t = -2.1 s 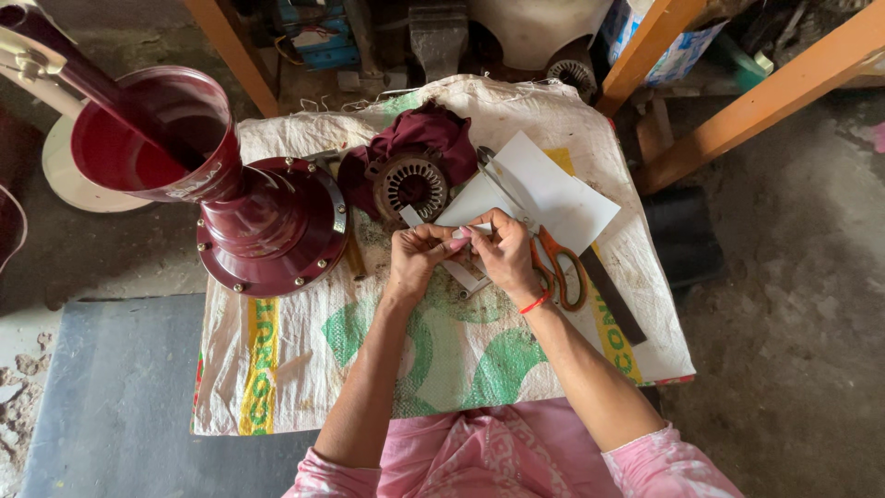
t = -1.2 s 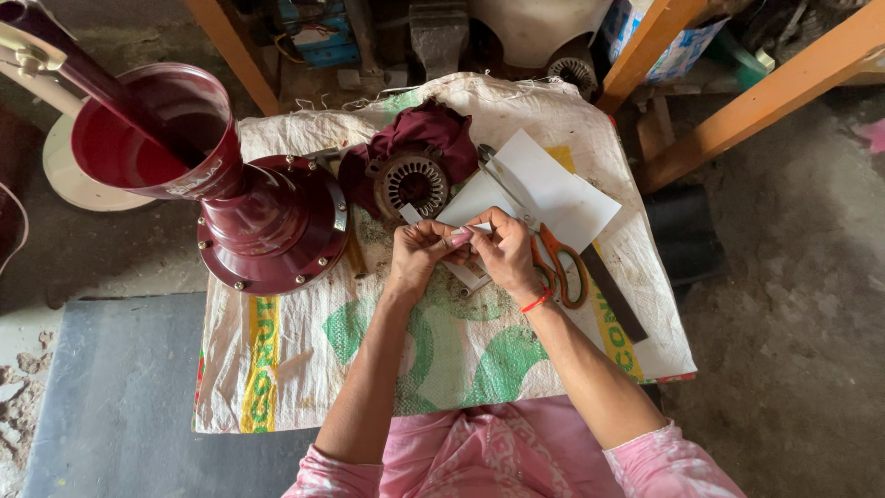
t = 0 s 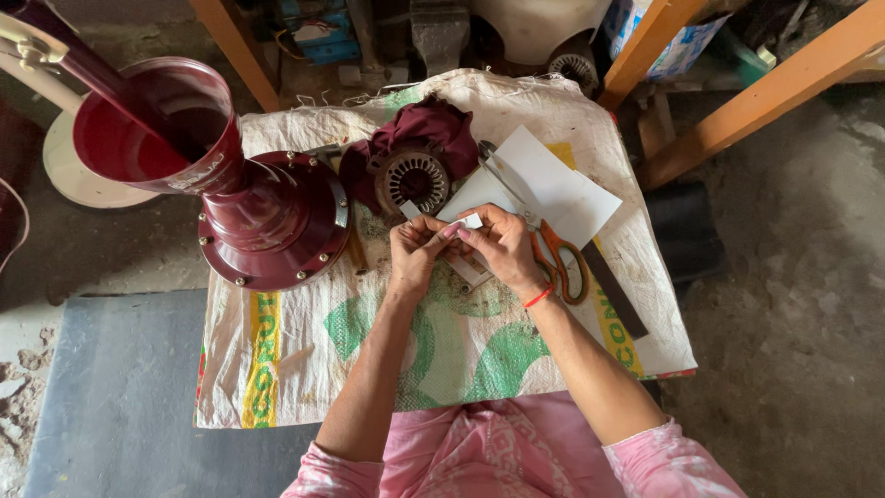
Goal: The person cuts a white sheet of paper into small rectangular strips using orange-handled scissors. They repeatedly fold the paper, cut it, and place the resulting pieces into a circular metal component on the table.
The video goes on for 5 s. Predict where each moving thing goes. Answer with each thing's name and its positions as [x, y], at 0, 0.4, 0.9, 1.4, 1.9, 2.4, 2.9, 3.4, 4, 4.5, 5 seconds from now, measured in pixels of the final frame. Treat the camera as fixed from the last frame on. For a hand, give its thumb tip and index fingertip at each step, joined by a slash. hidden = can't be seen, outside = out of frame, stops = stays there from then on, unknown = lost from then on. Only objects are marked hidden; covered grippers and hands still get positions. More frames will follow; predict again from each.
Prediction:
orange-handled scissors: [541, 227] [541, 227] [531, 233] [528, 261] [500, 280] [489, 274] [484, 272] [485, 273] [496, 275] [542, 236] [543, 245]
short white paper strip: [466, 223] [461, 222] [460, 222] [457, 219] [459, 223] [458, 227] [457, 227] [455, 228] [444, 220] stops
left hand: [452, 226]/[451, 230] [449, 224]/[447, 230] [448, 223]/[445, 230] [445, 221]/[442, 229] [446, 225]/[444, 231] [449, 226]/[447, 233] [448, 227]/[446, 233] [449, 227]/[448, 234] [439, 219]/[439, 228] stops
right hand: [461, 230]/[457, 223] [476, 227]/[481, 211] [539, 285]/[558, 252] [537, 308]/[554, 275] [533, 305]/[521, 300] [498, 298]/[504, 307] [494, 296]/[498, 304] [494, 300]/[501, 305] [502, 313]/[512, 306] [548, 283]/[568, 271] [485, 255]/[477, 242]

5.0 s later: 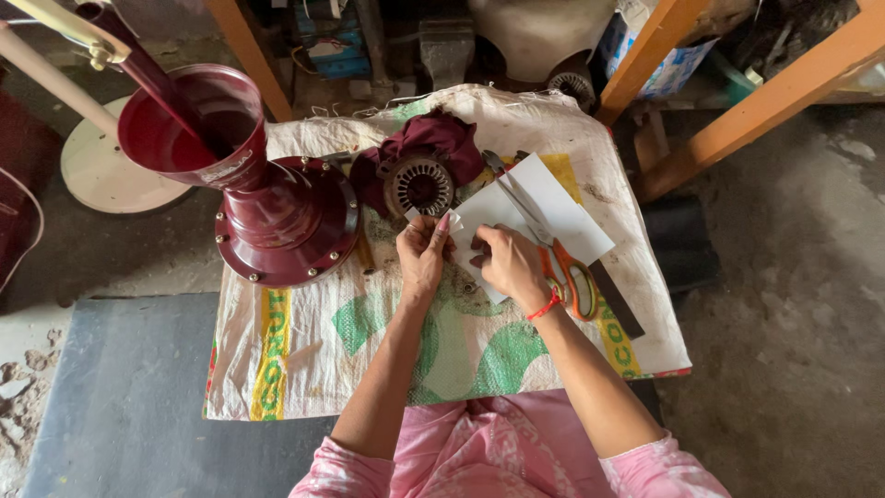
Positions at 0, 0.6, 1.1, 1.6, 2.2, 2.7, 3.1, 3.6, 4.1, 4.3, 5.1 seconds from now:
long white paper strip: [412, 216] [412, 216] [412, 216] [412, 216] [436, 243] [441, 252] [440, 247] [430, 234] [493, 211] [517, 195] [507, 198]
left hand: [445, 219]/[446, 229] [447, 220]/[448, 228] [454, 223]/[453, 235] [458, 244]/[450, 243] [426, 249]/[392, 228] [437, 248]/[388, 236] [424, 231]/[417, 234] [427, 196]/[411, 210] [514, 200]/[504, 182] [492, 229]/[475, 212] [452, 224]/[457, 225]
right hand: [489, 256]/[482, 243] [480, 242]/[480, 225] [483, 189]/[484, 176] [471, 225]/[465, 214] [479, 239]/[463, 232] [475, 239]/[470, 227] [468, 252]/[463, 233] [470, 243]/[468, 231] [487, 235]/[492, 232] [501, 218]/[508, 222] [477, 226]/[471, 215]

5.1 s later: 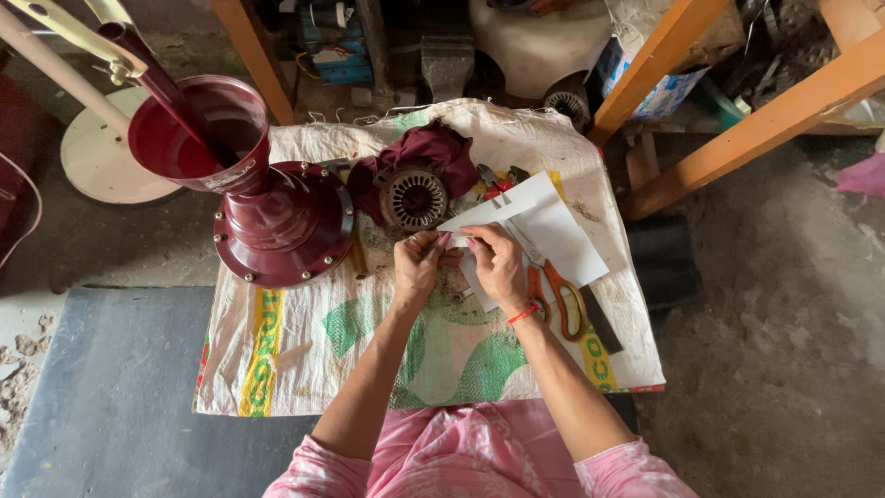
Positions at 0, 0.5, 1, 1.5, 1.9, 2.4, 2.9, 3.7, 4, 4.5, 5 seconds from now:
long white paper strip: [498, 214] [498, 218] [500, 221] [499, 219] [495, 218] [505, 229] [510, 230] [509, 230] [509, 231] [500, 231] [492, 217]
right hand: [469, 238]/[464, 227] [468, 237]/[472, 237] [466, 236]/[474, 237] [464, 237]/[472, 236] [461, 244]/[477, 253] [462, 247]/[463, 240] [466, 241]/[468, 239] [466, 245]/[467, 240] [463, 243]/[464, 244] [465, 245]/[469, 232] [533, 306]/[547, 271]

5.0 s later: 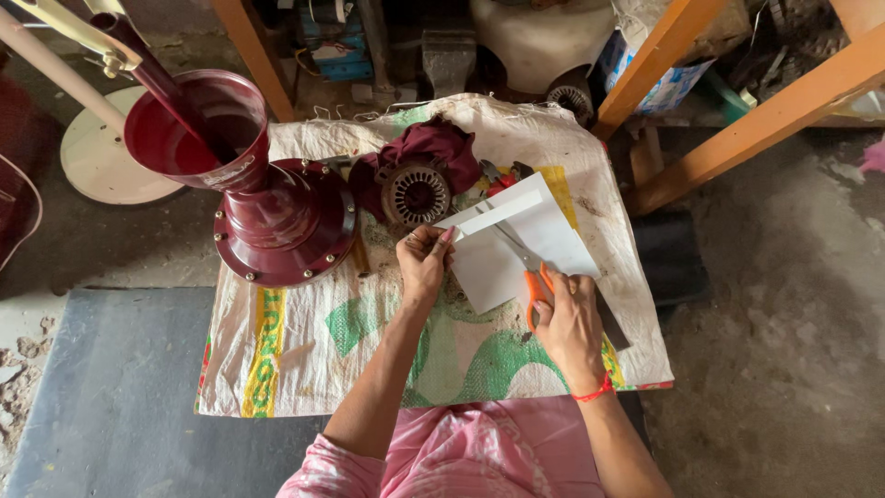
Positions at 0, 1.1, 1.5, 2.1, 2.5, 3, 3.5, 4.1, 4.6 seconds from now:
orange-handled scissors: [531, 267] [498, 286] [484, 278] [484, 275] [488, 277] [487, 280] [497, 282] [505, 262] [503, 263]
long white paper strip: [496, 214] [497, 213] [500, 214] [503, 215] [498, 222] [499, 226] hidden hidden [530, 257]
right hand: [539, 303]/[553, 267] [516, 315]/[516, 323] [498, 302]/[500, 314] [495, 304]/[497, 312] [495, 309]/[497, 312] [493, 308]/[496, 314] [506, 314]/[508, 312] [512, 277]/[529, 267] [513, 317]/[526, 288]

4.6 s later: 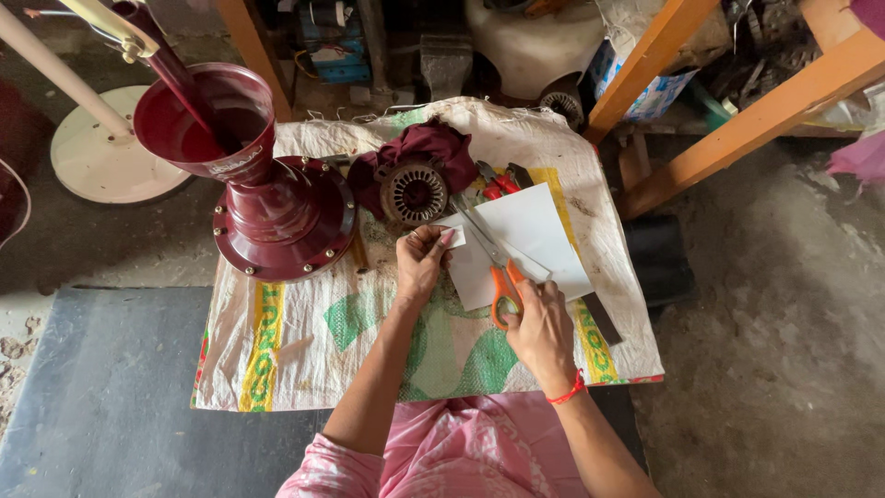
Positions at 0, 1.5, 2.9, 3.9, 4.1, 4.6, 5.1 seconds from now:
long white paper strip: [527, 257] hidden [530, 241] [475, 236] [473, 239] [472, 236] [480, 219]
right hand: [510, 315]/[523, 287] [503, 306]/[493, 292] [512, 264]/[516, 242] [489, 233]/[484, 226] [484, 236]/[479, 231] [486, 226]/[479, 221] [468, 239]/[468, 245]

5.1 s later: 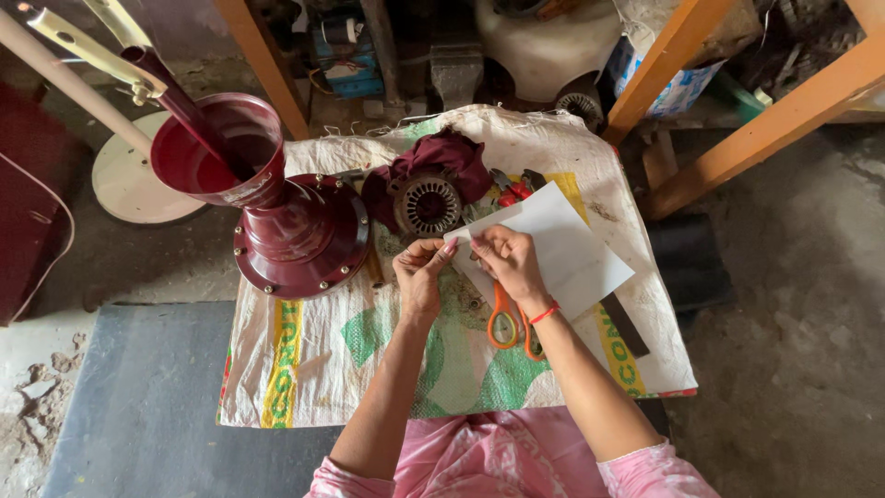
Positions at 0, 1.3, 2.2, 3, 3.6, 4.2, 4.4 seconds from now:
orange-handled scissors: [503, 288] [503, 288] [503, 288] [492, 278] [535, 290] [492, 283] [482, 281]
right hand: [472, 244]/[473, 250] [470, 241]/[469, 241] [470, 240]/[468, 242] [494, 319]/[512, 290] [549, 335]/[556, 311] [511, 314]/[507, 309] [497, 310]/[495, 307]

